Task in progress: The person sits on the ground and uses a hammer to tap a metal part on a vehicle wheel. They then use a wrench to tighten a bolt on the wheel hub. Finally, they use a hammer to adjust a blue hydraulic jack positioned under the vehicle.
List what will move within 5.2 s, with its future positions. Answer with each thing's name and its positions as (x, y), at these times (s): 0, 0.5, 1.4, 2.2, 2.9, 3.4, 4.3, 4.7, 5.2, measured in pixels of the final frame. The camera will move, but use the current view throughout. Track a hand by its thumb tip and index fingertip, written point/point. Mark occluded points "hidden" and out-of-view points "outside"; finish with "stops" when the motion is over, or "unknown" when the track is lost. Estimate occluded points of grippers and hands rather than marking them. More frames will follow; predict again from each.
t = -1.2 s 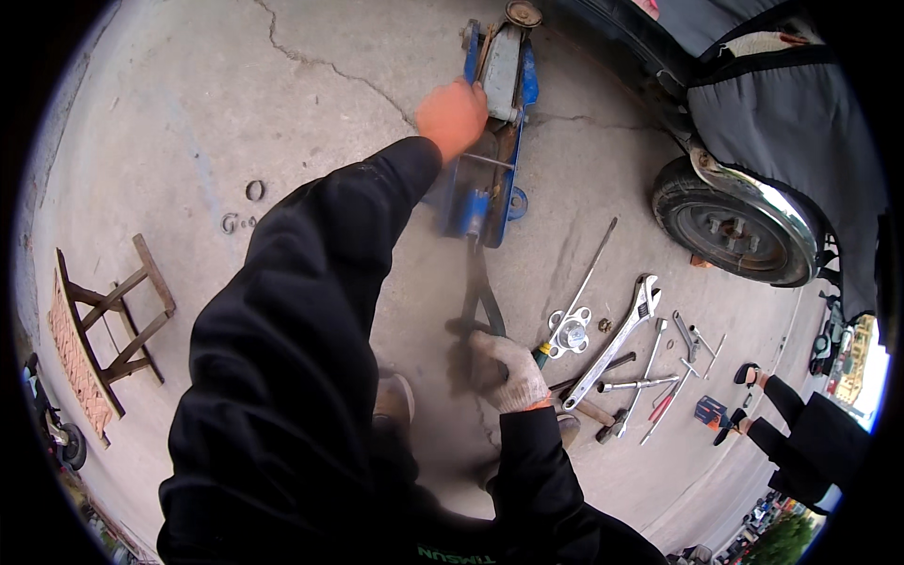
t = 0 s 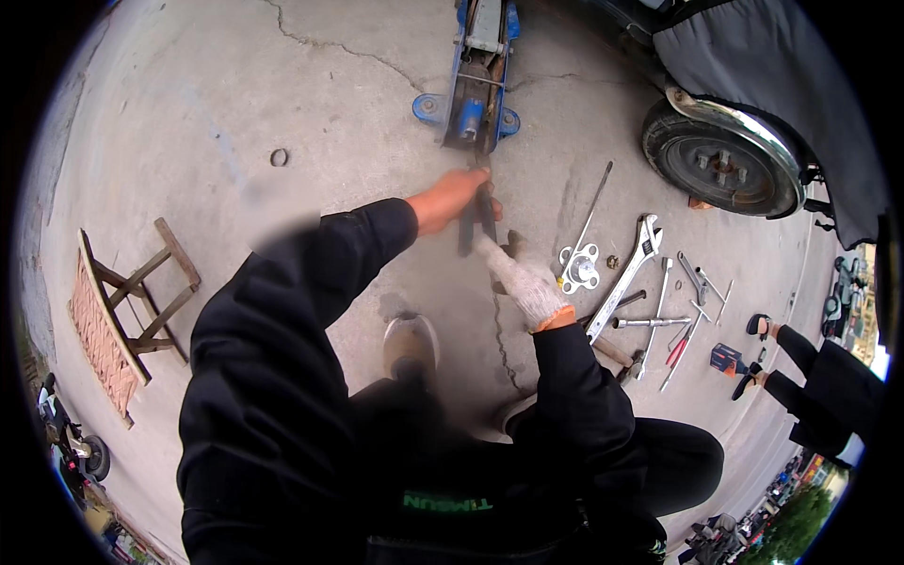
blue hydraulic floor jack: (477, 68) (477, 68) (485, 58) (486, 50) (489, 61) (500, 59) (498, 60) (496, 59) (488, 60)
dark metal jack handle: (483, 205) (486, 188) (474, 180) (480, 189) (493, 174) (496, 186) (494, 184) (493, 184) (477, 180)
left hand: (487, 168)/(493, 187) (502, 176)/(500, 199) (452, 86)/(440, 76) (468, 92)/(461, 71) (466, 97)/(456, 76) (479, 94)/(468, 75) (474, 89)/(465, 71) (470, 91)/(461, 74) (493, 165)/(484, 195)
right hand: (479, 237)/(503, 238) (475, 232)/(480, 237) (448, 210)/(449, 215) (462, 214)/(463, 215) (489, 178)/(477, 189) (479, 215)/(479, 221) (475, 204)/(474, 215) (474, 207)/(475, 214) (466, 194)/(463, 200)

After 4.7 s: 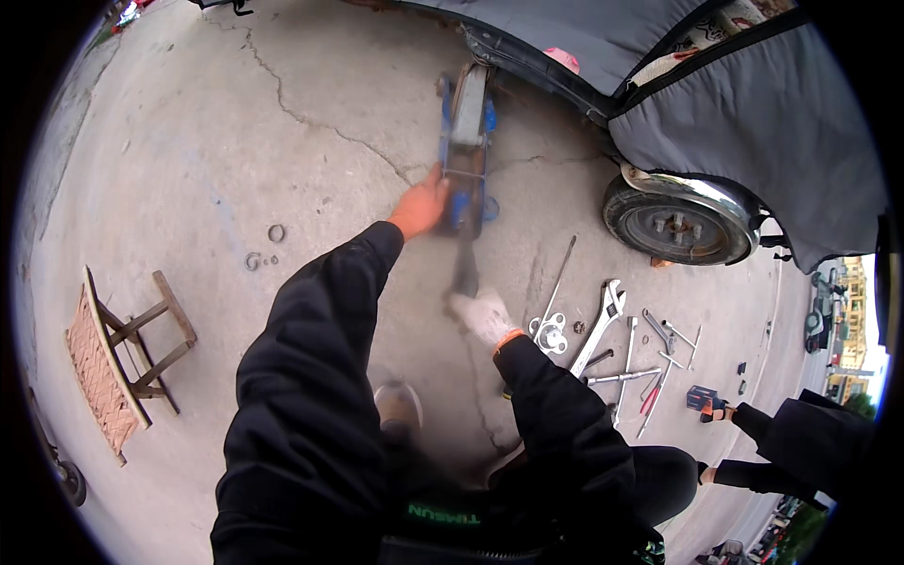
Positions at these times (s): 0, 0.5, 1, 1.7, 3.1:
dark metal jack handle: (465, 268) (451, 264) (449, 258) (445, 256) (441, 262)
left hand: (445, 181)/(437, 163) (464, 252)/(457, 277) (466, 259)/(457, 268) (470, 250)/(462, 271) (457, 265)/(443, 261)
right hand: (449, 289)/(450, 294) (442, 277)/(439, 281) (422, 287)/(428, 276) (410, 281)/(410, 286) (423, 296)/(422, 285)

